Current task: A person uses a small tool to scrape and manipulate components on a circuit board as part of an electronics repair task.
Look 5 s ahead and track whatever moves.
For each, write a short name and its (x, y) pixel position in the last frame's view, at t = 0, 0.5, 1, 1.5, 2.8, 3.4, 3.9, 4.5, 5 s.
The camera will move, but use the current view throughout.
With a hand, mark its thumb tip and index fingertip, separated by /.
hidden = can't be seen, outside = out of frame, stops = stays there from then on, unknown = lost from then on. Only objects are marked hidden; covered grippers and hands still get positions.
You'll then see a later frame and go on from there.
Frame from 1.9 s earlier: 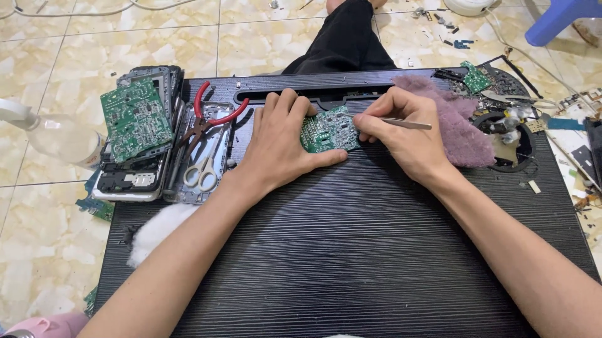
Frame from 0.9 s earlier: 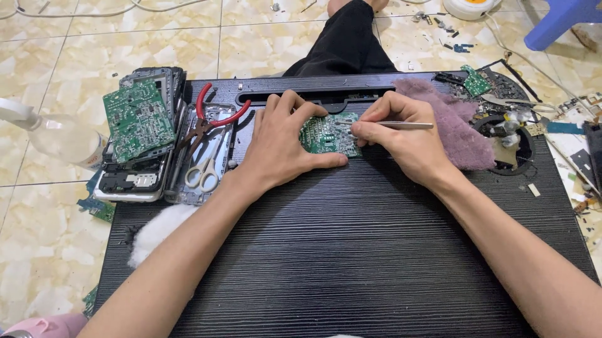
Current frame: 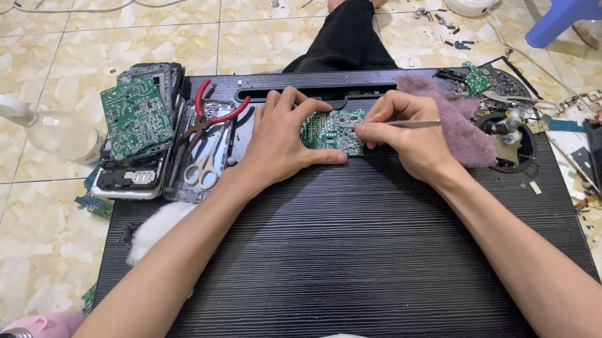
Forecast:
metal tweezers: (397, 124) (398, 122) (395, 123) (392, 124) (393, 127) (387, 133) (380, 135) (388, 129) (380, 138)
left hand: (349, 160)/(329, 111) (348, 159)/(326, 112) (349, 158)/(324, 112) (350, 157)/(322, 113) (352, 150)/(315, 115) stops
right hand: (357, 129)/(371, 128) (358, 128)/(372, 128) (357, 127)/(369, 128) (357, 127)/(366, 130) (357, 131)/(367, 129) (355, 136)/(362, 133) (348, 138)/(357, 135) (357, 128)/(365, 127) (350, 136)/(358, 132)

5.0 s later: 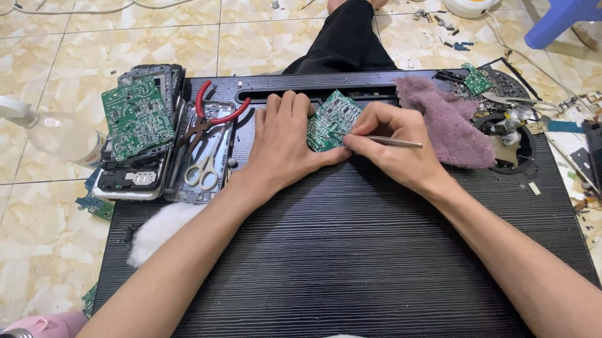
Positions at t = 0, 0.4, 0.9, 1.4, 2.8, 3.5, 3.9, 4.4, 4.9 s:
metal tweezers: (380, 140) (379, 139) (379, 140) (386, 130) (380, 135) (380, 137) (381, 138) (378, 139) (393, 127)
left hand: (349, 152)/(311, 118) (345, 153)/(311, 119) (345, 151)/(310, 119) (344, 151)/(311, 119) (343, 151)/(309, 119) (345, 151)/(309, 120) (345, 151)/(310, 119) (344, 151)/(310, 119) (334, 128)/(305, 105)
right hand: (350, 137)/(358, 134) (347, 139)/(353, 135) (350, 138)/(355, 136) (355, 130)/(360, 129) (351, 136)/(358, 132) (351, 136)/(358, 133) (350, 138)/(357, 135) (351, 137)/(358, 134) (362, 135)/(375, 128)

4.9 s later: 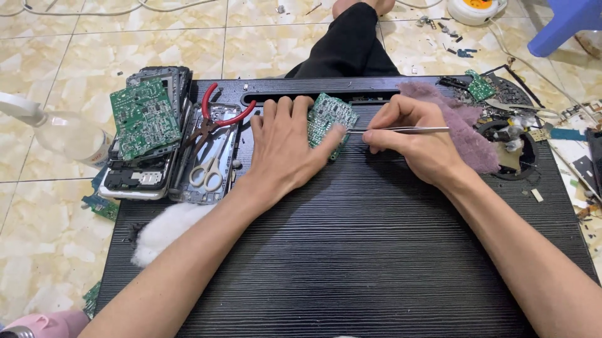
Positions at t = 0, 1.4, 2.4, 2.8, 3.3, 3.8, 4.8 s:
metal tweezers: (399, 130) (385, 138) (386, 140) (386, 144) (386, 140) (387, 142) (391, 133)
left hand: (339, 129)/(311, 106) (320, 121)/(305, 113) stops
right hand: (367, 136)/(380, 130) (359, 142)/(366, 141) (358, 144)/(364, 143) (360, 145)/(364, 144) (358, 143)/(363, 143) (358, 145)/(364, 145) (360, 138)/(366, 137)

